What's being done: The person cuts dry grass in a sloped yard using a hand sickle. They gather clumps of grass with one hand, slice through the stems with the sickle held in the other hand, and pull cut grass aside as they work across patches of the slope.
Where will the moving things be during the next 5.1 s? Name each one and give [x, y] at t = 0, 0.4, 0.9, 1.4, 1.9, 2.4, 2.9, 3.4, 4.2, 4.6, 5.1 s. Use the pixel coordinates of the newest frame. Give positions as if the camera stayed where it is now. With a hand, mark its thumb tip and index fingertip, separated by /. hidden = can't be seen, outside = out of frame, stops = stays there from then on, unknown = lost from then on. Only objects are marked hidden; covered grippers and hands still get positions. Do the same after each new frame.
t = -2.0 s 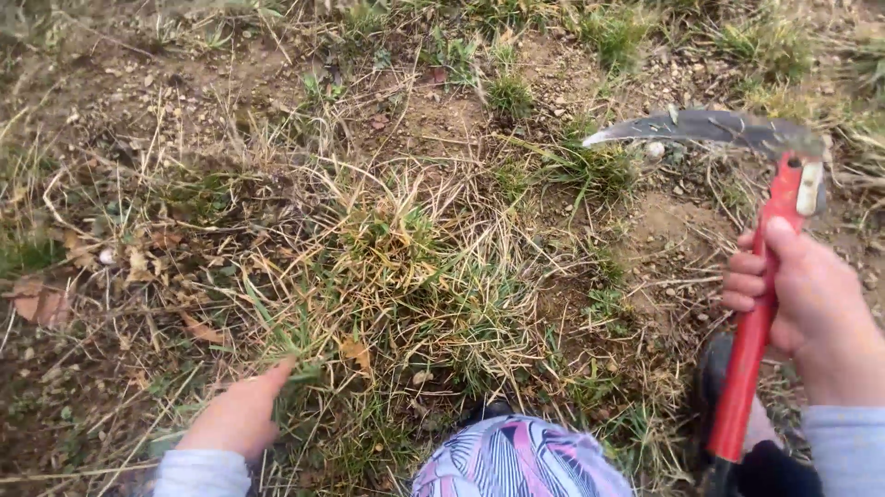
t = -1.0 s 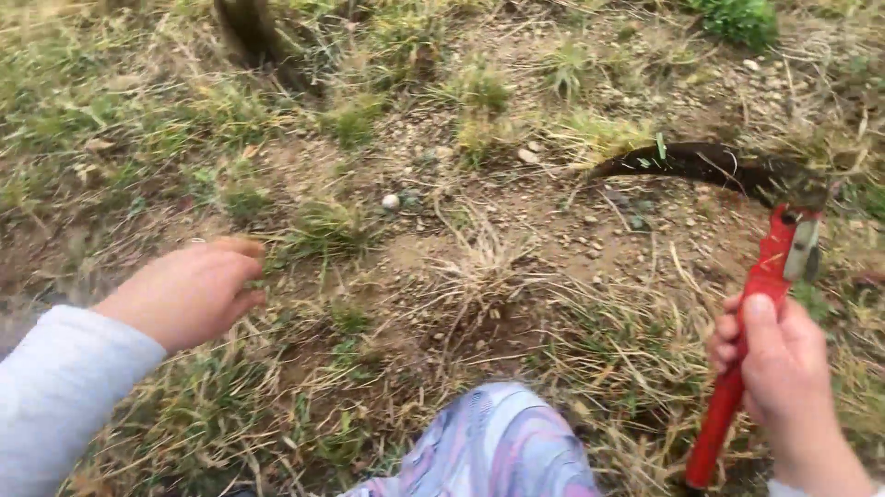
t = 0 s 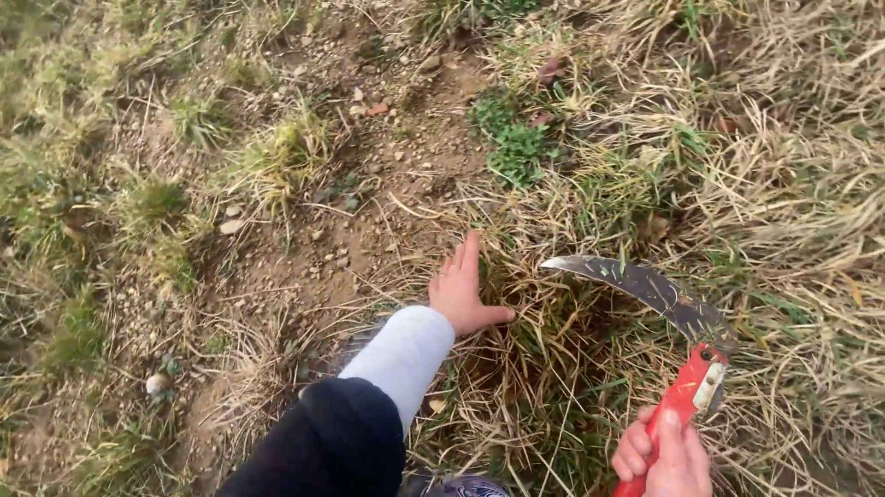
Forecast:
red-handled sickle: [694, 376] [620, 354] [574, 335] [548, 369] [660, 448] [618, 390] [562, 357] [497, 317] [708, 432] [718, 352] [593, 352]
clump of dry grass: [484, 283] [475, 281] [464, 293] [461, 296] [359, 470] hidden hidden hidden hidden hidden hidden
clump of dry grass: hidden hidden hidden hidden hidden [415, 344] [404, 344] [405, 325] [366, 448] hidden hidden
left hand: [514, 316]/[473, 230] [476, 303]/[482, 259] [463, 309]/[478, 274] [462, 316]/[472, 291] outside/[369, 461] [440, 387]/[396, 311] [427, 354]/[380, 311] [407, 341]/[401, 300] [335, 464]/[366, 435] [310, 475]/[333, 450] [335, 468]/[345, 433]
right hand: [669, 407]/[643, 417] [598, 386]/[582, 397] [562, 368]/[554, 384] [536, 400]/[532, 416] outside [597, 436]/[593, 457] [546, 398]/[551, 419] [511, 344]/[514, 359] [689, 468]/[670, 482] [704, 364]/[676, 380] [582, 374]/[575, 399]

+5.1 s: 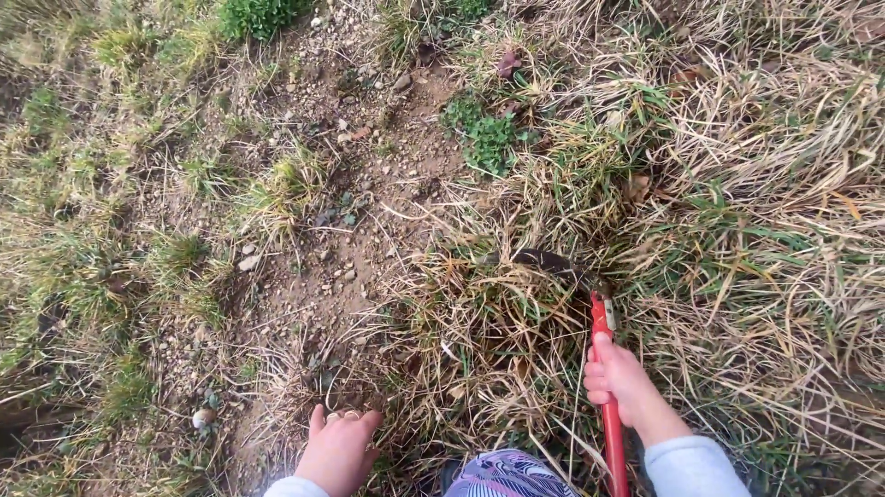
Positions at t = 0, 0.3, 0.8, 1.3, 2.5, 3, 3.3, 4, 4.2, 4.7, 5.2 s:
red-handled sickle: [600, 312] [669, 271] [644, 285] [605, 299] [665, 307] [617, 289] [571, 285] [632, 416] [670, 392] [639, 341] [580, 304]
clump of dry grass: hidden hidden hidden hidden [510, 251] [509, 246] [510, 245] [380, 415] [347, 442] hidden hidden
left hand: [373, 456]/[378, 424] [366, 436]/[375, 407] [366, 440]/[370, 421] [366, 429]/[375, 421] [511, 280]/[505, 221] [499, 256]/[492, 256] [500, 247]/[501, 252] [354, 437]/[369, 434] [348, 463]/[344, 430] [486, 315]/[449, 265] [465, 311]/[443, 269]
right hand: [594, 335]/[591, 360] [657, 283]/[640, 304] [630, 296]/[614, 318] [596, 320]/[586, 346] [651, 330]/[630, 349] [606, 312]/[595, 334] [563, 303]/[560, 327] [640, 461]/[650, 486] [660, 432]/[658, 458] [622, 375]/[617, 400] [565, 343]/[565, 365]

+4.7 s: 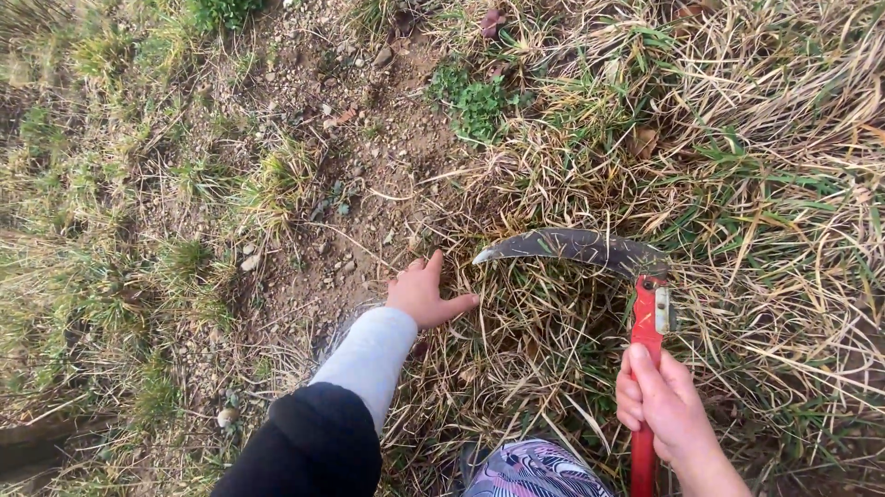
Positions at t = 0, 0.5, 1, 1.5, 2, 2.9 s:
red-handled sickle: [647, 309] [581, 276] [543, 278] [659, 327] [811, 391] [834, 477]
clump of dry grass: [459, 283] [448, 277] [449, 271] [447, 294] [365, 404] hidden
left hand: [481, 296]/[439, 247] [460, 295]/[433, 253] [435, 290]/[446, 258] [436, 305]/[441, 291] [369, 450]/[377, 434] [609, 420]/[628, 352]
right hand: [630, 347]/[627, 373] [567, 318]/[570, 341] [539, 311]/[543, 333] unknown

